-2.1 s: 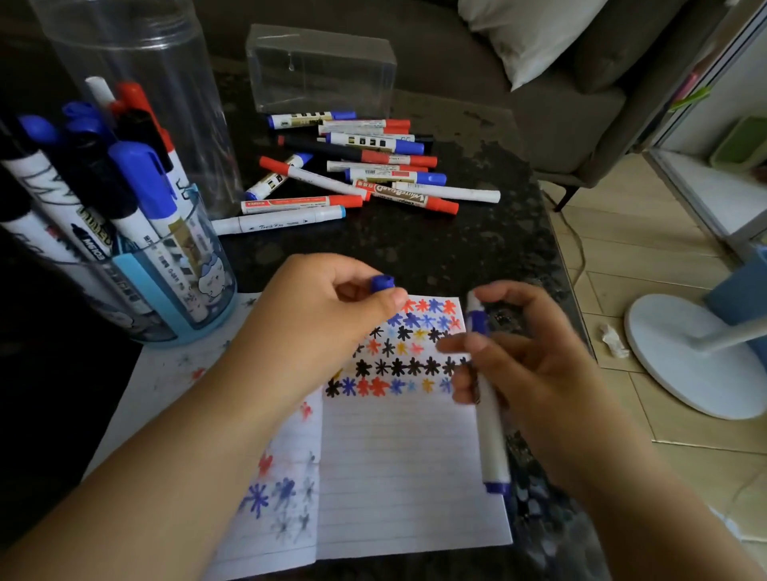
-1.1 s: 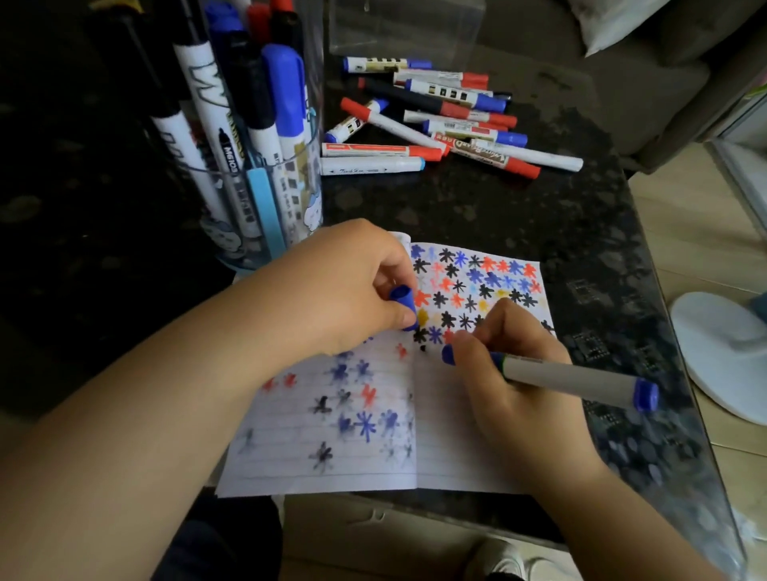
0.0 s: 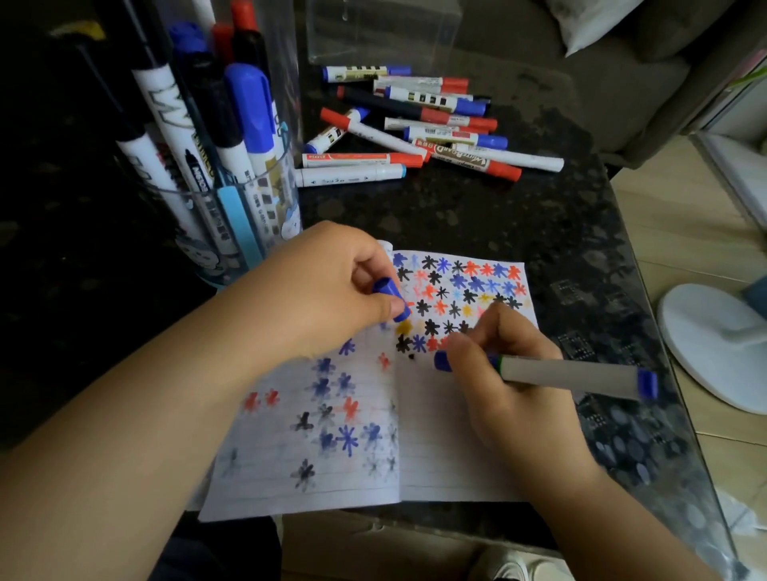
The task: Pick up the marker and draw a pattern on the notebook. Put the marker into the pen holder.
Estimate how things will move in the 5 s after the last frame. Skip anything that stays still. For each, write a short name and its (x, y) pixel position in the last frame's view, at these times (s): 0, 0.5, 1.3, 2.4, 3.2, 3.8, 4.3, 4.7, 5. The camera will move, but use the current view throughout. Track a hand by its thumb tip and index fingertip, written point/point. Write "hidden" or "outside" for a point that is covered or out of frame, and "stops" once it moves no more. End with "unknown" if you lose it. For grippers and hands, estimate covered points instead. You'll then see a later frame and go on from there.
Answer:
grey marker with dark blue ends: (539, 371) (639, 289) (631, 280) outside hidden hidden hidden hidden hidden
dark blue marker cap: (391, 297) (437, 247) (479, 281) outside hidden hidden hidden hidden hidden
red whiteboard marker: (467, 161) (467, 161) (467, 161) (467, 161) (467, 161) (467, 157) (543, 160) (518, 337) (516, 316)
wide red marker cap: (503, 171) (503, 171) (503, 171) (503, 171) (503, 171) (502, 169) (570, 138) (502, 244) (492, 223)
left hand: (407, 306)/(408, 293) (427, 257)/(449, 245) (498, 282)/(509, 285) unknown
right hand: (439, 331)/(468, 363) (555, 254)/(573, 281) (551, 230)/(570, 290) outside (422, 281)/(416, 235) (496, 173)/(503, 146) (533, 153)/(544, 138) (519, 254)/(446, 291) (506, 226)/(479, 262)

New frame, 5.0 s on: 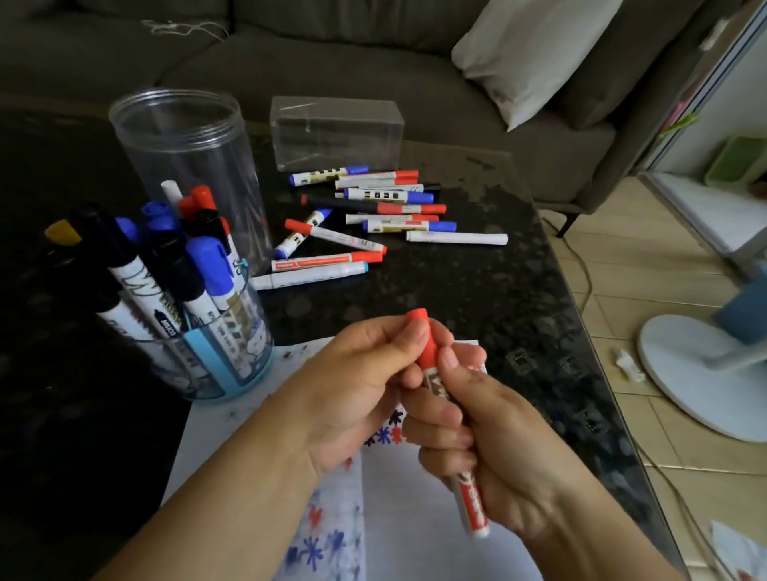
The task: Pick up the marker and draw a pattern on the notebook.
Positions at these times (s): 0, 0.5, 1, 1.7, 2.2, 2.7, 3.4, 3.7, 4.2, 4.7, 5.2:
red whiteboard marker: (447, 422) (436, 385) (503, 452) (462, 468) (463, 470) (458, 468) (518, 421) (529, 400) (513, 381) (428, 361) (360, 409)
wide red marker cap: (422, 335) (378, 319) (357, 382) (339, 406) (344, 404) (343, 405) (363, 374) (377, 361) (425, 408) (367, 365) (340, 353)
left hand: (431, 325)/(458, 348) (397, 307)/(403, 313) (385, 391)/(374, 395) (366, 414)/(356, 409) (367, 414)/(357, 414) (367, 413)/(357, 411) (360, 377)/(368, 354) (360, 362)/(378, 348) (422, 410)/(418, 452) (392, 361)/(390, 371) (355, 376)/(348, 380)
right hand: (432, 339)/(408, 379) (425, 375)/(432, 420) (451, 432)/(428, 418) (381, 442)/(415, 462) (386, 446)/(422, 474) (381, 445)/(413, 473) (432, 400)/(450, 409) (477, 371)/(479, 398) (455, 360)/(492, 404) (471, 343)/(457, 371) (326, 400)/(332, 393)

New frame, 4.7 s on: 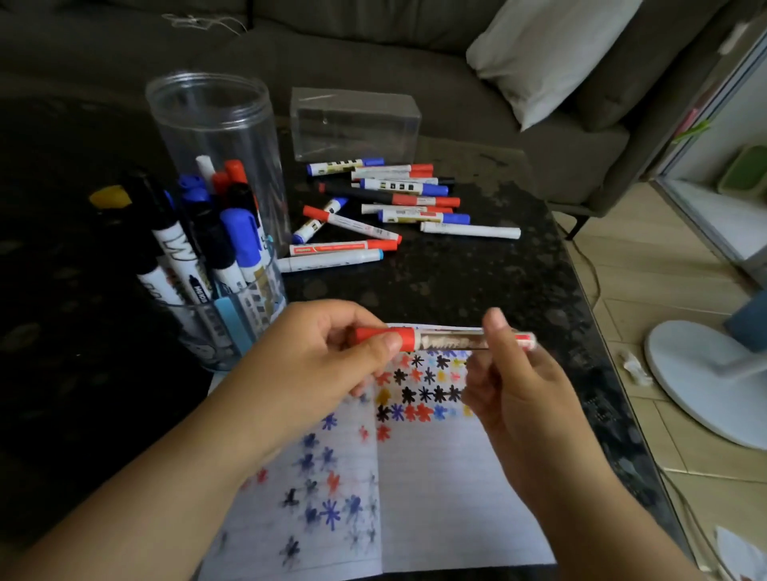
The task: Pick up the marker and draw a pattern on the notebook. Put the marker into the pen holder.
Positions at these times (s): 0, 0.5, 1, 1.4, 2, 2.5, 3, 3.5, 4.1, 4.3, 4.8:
red whiteboard marker: (443, 340) (377, 382) (371, 322) (299, 244) (238, 225) (209, 261) (223, 301) (242, 290) stops
wide red marker cap: (386, 339) (363, 325) (405, 283) (340, 198) (255, 178) (193, 203) (209, 263) (228, 252) stops
white marker with teal ends: (330, 259) (330, 259) (330, 259) (330, 259) hidden hidden hidden (332, 254) (401, 243) (468, 313) (495, 416)
white marker cap with teal tip: (369, 255) (369, 255) (369, 255) hidden hidden hidden hidden hidden (435, 227) (484, 235) (457, 312)
left hand: (413, 333)/(410, 343) (378, 343)/(371, 348) (119, 344)/(123, 308) (173, 401)/(180, 314) (156, 359)/(163, 291) (163, 266)/(140, 281) (203, 302)/(193, 310) (360, 298)/(362, 289) (358, 279)/(366, 277) (411, 295)/(419, 293) (465, 309)/(491, 330)
right hand: (489, 317)/(473, 348) (350, 365)/(355, 361) (346, 316)/(352, 321) (261, 222)/(256, 227) (193, 212)/(179, 223) (140, 236)/(185, 218) (189, 234)/(188, 212) (380, 267)/(373, 241) (395, 247)/(402, 240) (474, 277)/(447, 282) (477, 333)/(436, 374)

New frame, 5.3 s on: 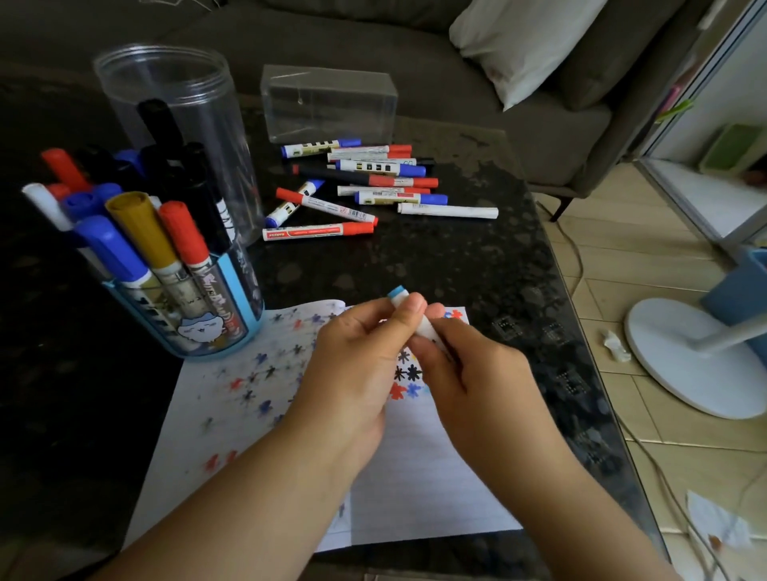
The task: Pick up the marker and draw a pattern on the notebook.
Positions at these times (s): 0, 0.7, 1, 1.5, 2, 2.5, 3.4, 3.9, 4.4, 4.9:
white marker with teal ends: (436, 343) (443, 410) (459, 448) (480, 429) (467, 442) (469, 436) (540, 361) (527, 355) (545, 342) hidden
white marker cap with teal tip: (406, 305) (360, 288) (355, 327) (346, 360) (348, 367) (346, 364) (395, 350) (416, 374) (430, 308) hidden
left hand: (422, 296)/(445, 307) (375, 280)/(382, 282) (376, 316)/(374, 333) (373, 372)/(362, 356) (377, 376)/(367, 361) (376, 376)/(366, 361) (388, 365)/(404, 350) (442, 366)/(439, 394) (415, 317)/(402, 273) unknown
right hand: (409, 336)/(407, 357) (410, 354)/(404, 396) (439, 379)/(411, 369) (399, 391)/(376, 411) (385, 412)/(405, 428) (384, 410)/(401, 424) (469, 334)/(485, 356) (473, 335)/(511, 371) (491, 326)/(463, 322) unknown

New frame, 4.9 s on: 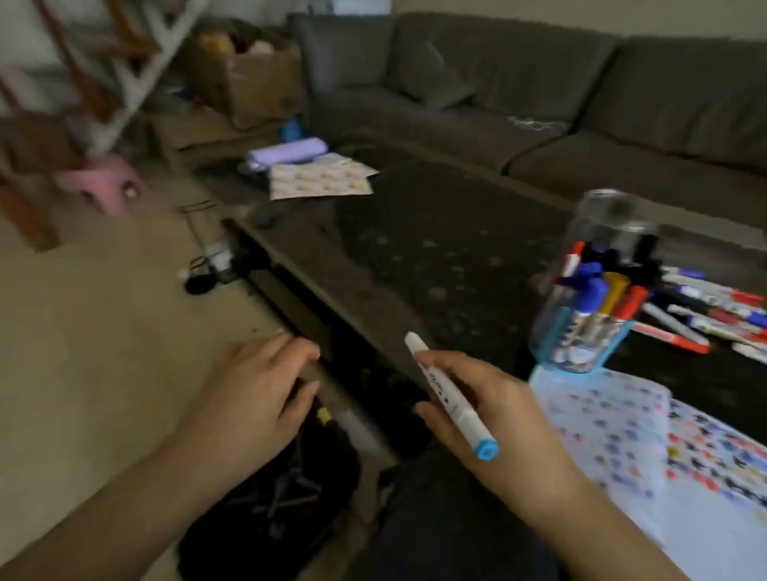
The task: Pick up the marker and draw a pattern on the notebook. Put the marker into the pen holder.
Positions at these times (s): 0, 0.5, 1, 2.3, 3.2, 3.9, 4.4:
white marker with teal ends: (451, 395) (224, 514) hidden hidden hidden hidden hidden
slim white marker with red ends: hidden hidden hidden (678, 307) outside outside outside
slim red marker cap: hidden hidden hidden (650, 287) outside outside outside
left hand: (320, 385)/(319, 368) (189, 439)/(188, 424) (450, 393)/(453, 377) (714, 363)/(710, 355) outside outside outside
right hand: (414, 408)/(409, 358) (277, 442)/(270, 401) (530, 386)/(530, 349) (689, 312)/(687, 310) outside outside outside/(766, 459)

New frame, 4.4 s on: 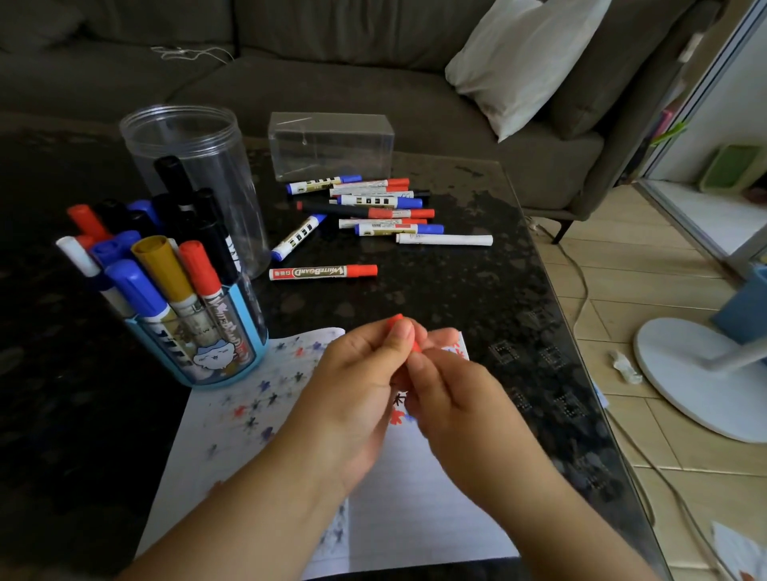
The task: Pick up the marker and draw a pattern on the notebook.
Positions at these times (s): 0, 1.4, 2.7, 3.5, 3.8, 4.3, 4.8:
slim white marker with red ends: (416, 357) (440, 436) (427, 453) hidden hidden (496, 461) (372, 428)
slim red marker cap: (405, 332) (404, 349) (395, 443) hidden hidden (411, 344) (336, 356)
left hand: (416, 317)/(434, 342) (416, 339)/(465, 351) (417, 454)/(381, 481) (439, 412)/(411, 438) (443, 426)/(395, 441) (359, 344)/(419, 345) (339, 325)/(372, 375)
right hand: (410, 347)/(400, 388) (419, 355)/(394, 398) (401, 457)/(402, 436) (415, 434)/(417, 447) (391, 456)/(419, 450) (418, 343)/(400, 434) (345, 415)/(320, 459)

